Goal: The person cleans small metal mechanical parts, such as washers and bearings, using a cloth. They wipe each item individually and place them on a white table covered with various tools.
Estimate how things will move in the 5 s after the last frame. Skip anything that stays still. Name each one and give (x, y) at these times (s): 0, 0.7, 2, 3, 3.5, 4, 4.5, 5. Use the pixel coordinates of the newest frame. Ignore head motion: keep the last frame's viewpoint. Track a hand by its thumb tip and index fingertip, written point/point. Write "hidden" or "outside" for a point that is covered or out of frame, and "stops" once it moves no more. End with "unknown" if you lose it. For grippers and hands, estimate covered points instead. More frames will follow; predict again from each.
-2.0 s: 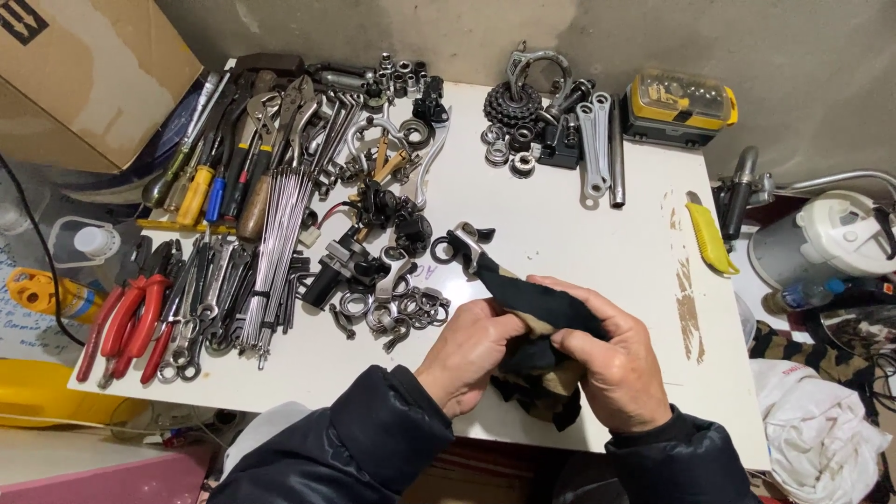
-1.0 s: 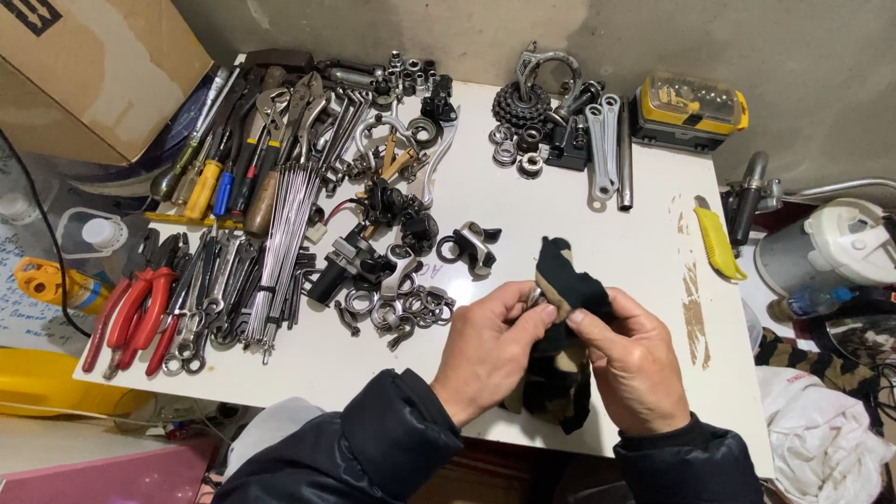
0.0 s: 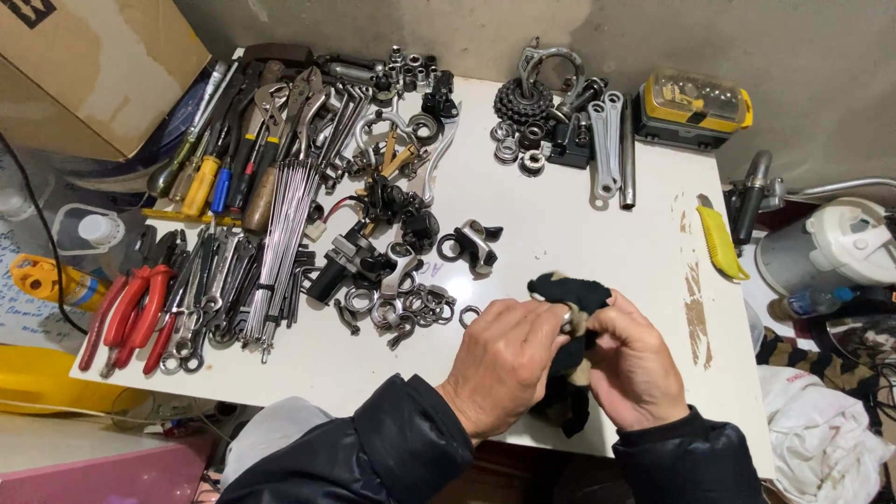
black and tan cloth: (571, 343) (574, 350) (561, 359) (563, 353) (560, 338) (553, 342) (554, 349) (559, 340)
shiny steel bearing ring: (568, 321) (575, 322) (547, 312) (546, 324) (538, 305) hidden hidden hidden
left hand: (565, 329)/(567, 316) (569, 334)/(572, 321) (554, 318)/(569, 317) (562, 341)/(534, 349) (553, 319)/(545, 306) (541, 324)/(527, 315) (537, 329)/(534, 323) (542, 337)/(527, 348)
right hand: (582, 327)/(608, 326) (592, 331)/(623, 317) (577, 316)/(582, 322) (575, 312)/(569, 308) (579, 302)/(567, 327) (559, 310)/(556, 309) (559, 319)/(565, 320) (568, 324)/(572, 313)

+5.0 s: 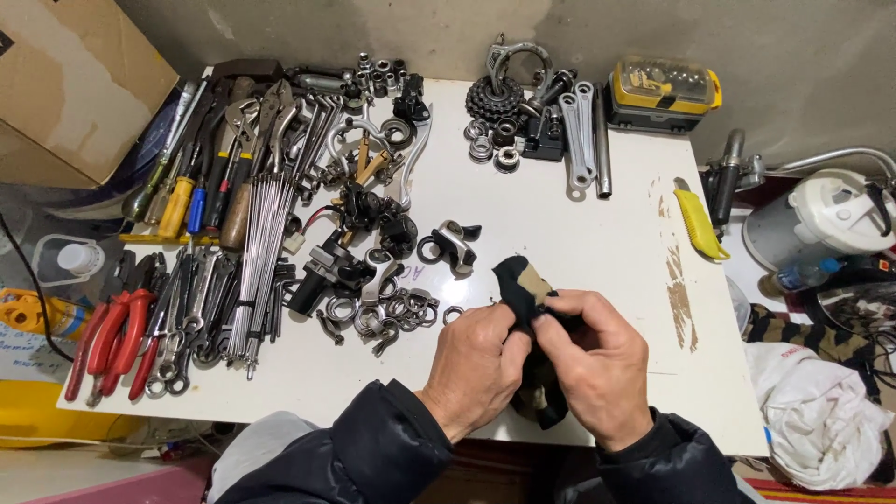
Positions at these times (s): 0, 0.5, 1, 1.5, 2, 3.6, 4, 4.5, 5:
black and tan cloth: (533, 336) (536, 340) (528, 350) (511, 338) (520, 325) (515, 335) (514, 335) (528, 326) (511, 344)
shiny steel bearing ring: hidden hidden (494, 271) (477, 200) (458, 155) (487, 148) (488, 146) (494, 145) (482, 150)
left hand: (517, 334)/(504, 346) (517, 333)/(506, 346) (498, 274)/(504, 263) (485, 196)/(478, 195) (461, 149)/(454, 152) (497, 126)/(465, 133) (490, 137)/(482, 143) (488, 134)/(476, 142) (467, 133)/(458, 178)
right hand: (541, 319)/(544, 308) (541, 323)/(545, 321) (548, 319)/(543, 308) (532, 355)/(509, 349) (516, 353)/(502, 340) (462, 369)/(481, 375) (460, 378)/(469, 363) (459, 357)/(490, 355) (517, 345)/(517, 302)

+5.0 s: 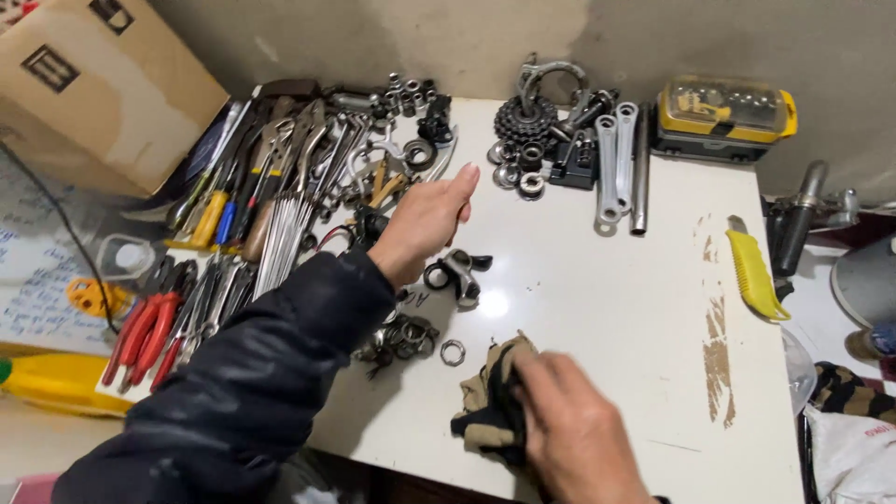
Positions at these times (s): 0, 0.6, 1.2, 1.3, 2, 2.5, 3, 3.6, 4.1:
black and tan cloth: (497, 399) (498, 392) (539, 389) (533, 393) (531, 378) stops
silver and black clamp bracket: (463, 276) (463, 276) (463, 276) (463, 276) (470, 266) (473, 256) (373, 197) (325, 223) (328, 225)
left hand: (470, 167)/(458, 214) (401, 354)/(404, 350) (373, 310)/(375, 322) (385, 310)/(385, 317) (489, 288)/(462, 313) (482, 275)/(464, 303) (373, 206)/(380, 255) (323, 229)/(312, 264) (333, 235)/(328, 265)
right hand: (505, 401)/(509, 354) (495, 433)/(504, 361) (550, 399)/(571, 365) (532, 405)/(558, 366) (517, 402)/(529, 363) (516, 407)/(529, 370) (522, 412)/(533, 377) stops

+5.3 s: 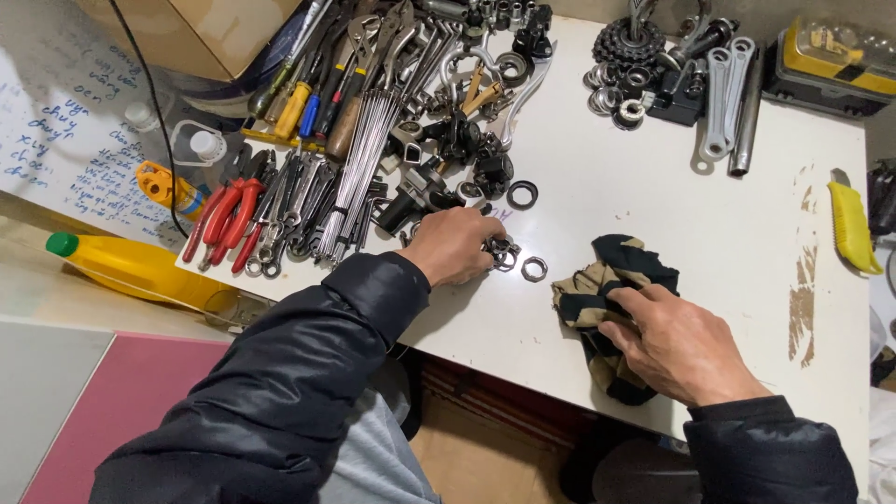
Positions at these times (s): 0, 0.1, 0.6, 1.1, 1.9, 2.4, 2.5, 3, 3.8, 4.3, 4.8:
left hand: (482, 253)/(499, 235) (484, 255)/(501, 240) (489, 260)/(493, 251) (495, 244)/(495, 239) (483, 266)/(473, 258) (451, 294)/(451, 263) (449, 286)/(457, 264) (504, 314)/(506, 297) (419, 223)/(421, 227) (421, 240)/(412, 250) (428, 244)/(422, 233)
right hand: (606, 325)/(612, 296) (606, 326)/(613, 297) (608, 328)/(613, 299) (607, 329)/(612, 300) (608, 339)/(612, 300) (633, 332)/(620, 320) (627, 334)/(617, 316) (622, 331)/(617, 319) (640, 336)/(621, 318) (635, 328)/(620, 321) (631, 328)/(623, 329)

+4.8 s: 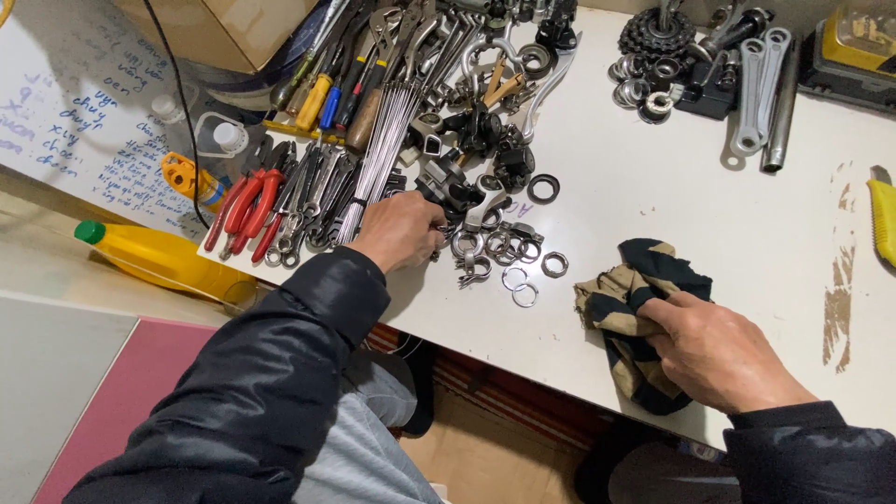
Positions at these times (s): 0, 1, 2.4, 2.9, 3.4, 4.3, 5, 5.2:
black and tan cloth: (640, 311) (641, 317) (679, 274) (682, 280) (718, 280) (710, 279) (717, 282) (730, 264)
chrome bearing race: (441, 230) hidden hidden hidden (698, 246) hidden hidden hidden
left hand: (445, 238)/(440, 227) (527, 223)/(532, 229) (647, 289)/(657, 298) (669, 281)/(674, 287) (689, 262)/(700, 250) (684, 269)/(707, 265) (677, 275)/(686, 282) (673, 270)/(658, 286)
right hand: (653, 327)/(645, 328) (668, 331)/(659, 324) (686, 262)/(681, 241) (710, 255)/(680, 250) (770, 240)/(718, 238) (711, 265)/(714, 243) (713, 266)/(719, 260) (710, 256)/(719, 213)

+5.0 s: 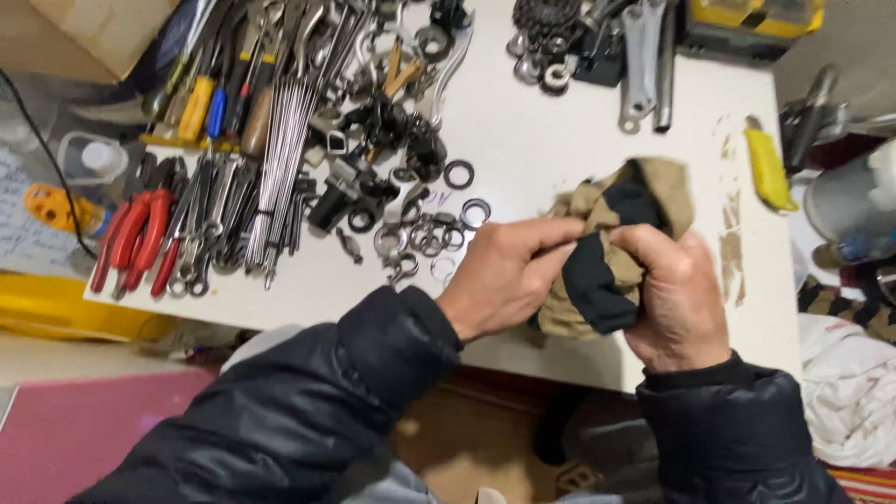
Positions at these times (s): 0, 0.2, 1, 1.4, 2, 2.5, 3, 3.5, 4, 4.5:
black and tan cloth: (613, 248) (618, 231) (592, 249) (602, 250) (617, 234) (612, 247) (589, 239) (590, 241) (604, 252) (613, 262)
chrome bearing race: hidden hidden hidden hidden (585, 230) hidden hidden hidden (598, 225) (610, 235)
left hand: (576, 247)/(586, 252) (573, 242)/(561, 260) (569, 252)/(540, 275) (579, 252)/(572, 274) (585, 248)/(587, 261) (582, 257)/(592, 263) (561, 250)/(545, 269) (559, 244)/(584, 249) (582, 235)/(601, 227) (596, 244)/(616, 238)
right hand: (608, 233)/(612, 226) (600, 226)/(603, 183) (589, 222)/(588, 212) (602, 219)/(596, 222) (628, 205)/(618, 245) (599, 228)/(592, 212) (575, 239)/(568, 235) (601, 214)/(574, 243) (629, 199)/(604, 184) (628, 183)/(607, 203)

